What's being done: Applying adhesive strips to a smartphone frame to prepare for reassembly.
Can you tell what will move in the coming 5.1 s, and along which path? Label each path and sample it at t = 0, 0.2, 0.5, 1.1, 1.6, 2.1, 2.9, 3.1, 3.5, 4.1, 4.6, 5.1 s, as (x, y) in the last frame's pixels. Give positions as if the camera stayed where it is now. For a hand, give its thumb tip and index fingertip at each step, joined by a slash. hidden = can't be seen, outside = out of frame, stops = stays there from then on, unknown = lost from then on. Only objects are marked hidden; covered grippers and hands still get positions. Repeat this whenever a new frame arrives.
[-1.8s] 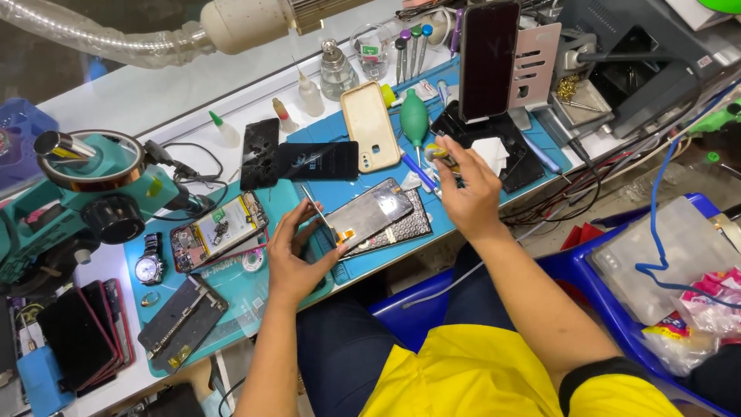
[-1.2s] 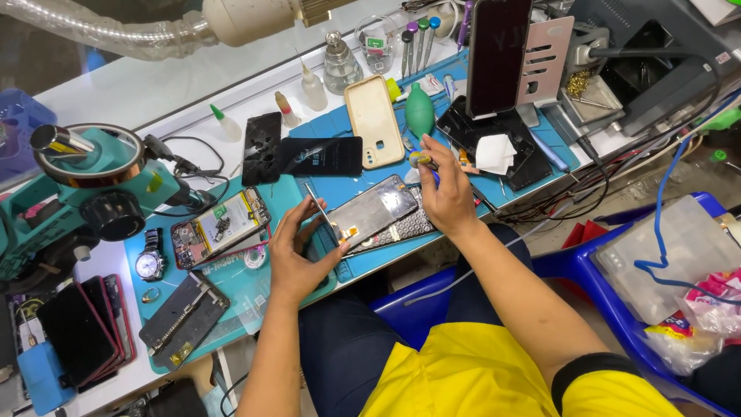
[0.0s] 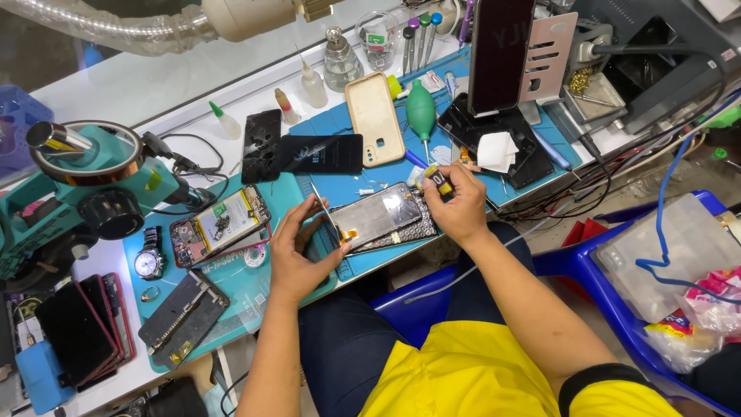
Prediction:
yellow glue tube: (439, 182) (438, 182) (438, 184) (434, 182) (434, 181) (433, 179) (431, 180) (431, 180) (428, 178) (424, 179) stops
right hand: (427, 178)/(432, 175) (427, 179)/(432, 178) (428, 180)/(433, 179) (425, 179)/(429, 178) (424, 178)/(429, 178) (422, 177)/(427, 176) (418, 179)/(423, 173) (419, 181)/(424, 173) (417, 180)/(421, 172) (415, 180)/(418, 173) (411, 181)/(414, 173) (409, 181)/(412, 175)

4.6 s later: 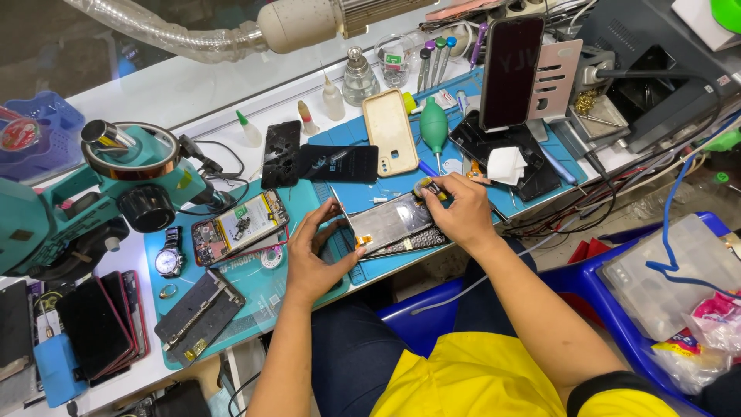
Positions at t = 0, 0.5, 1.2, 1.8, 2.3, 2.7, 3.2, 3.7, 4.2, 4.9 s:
yellow glue tube: (434, 190) (433, 191) (427, 193) (420, 195) (415, 197) (410, 198) (404, 200) (398, 202) (392, 204) (385, 207)
right hand: (424, 190)/(428, 183) (422, 190)/(426, 184) (417, 192)/(419, 186) (410, 195)/(413, 189) (404, 197)/(408, 191) (399, 198)/(402, 192) (394, 201)/(396, 195) (389, 204)/(391, 198) (383, 207)/(384, 201) (377, 209)/(378, 204)

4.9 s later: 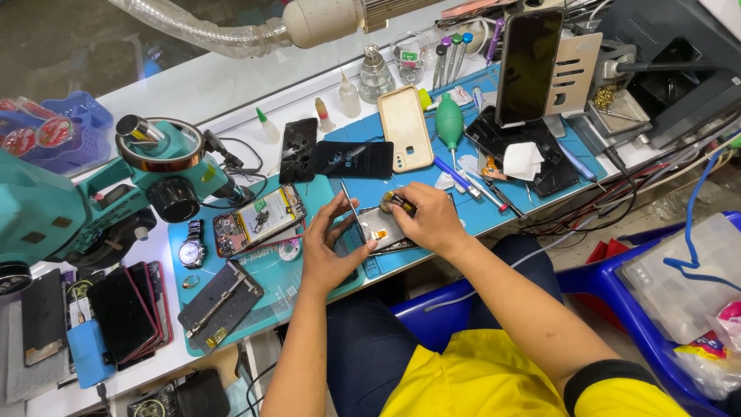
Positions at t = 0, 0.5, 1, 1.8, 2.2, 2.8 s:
yellow glue tube: (399, 203) (393, 204) (388, 206) (380, 208) (382, 208) (425, 164)
right hand: (392, 204)/(392, 199) (386, 207)/(387, 202) (380, 209)/(380, 202) (372, 211)/(371, 205) (375, 211)/(374, 205) (417, 168)/(421, 140)

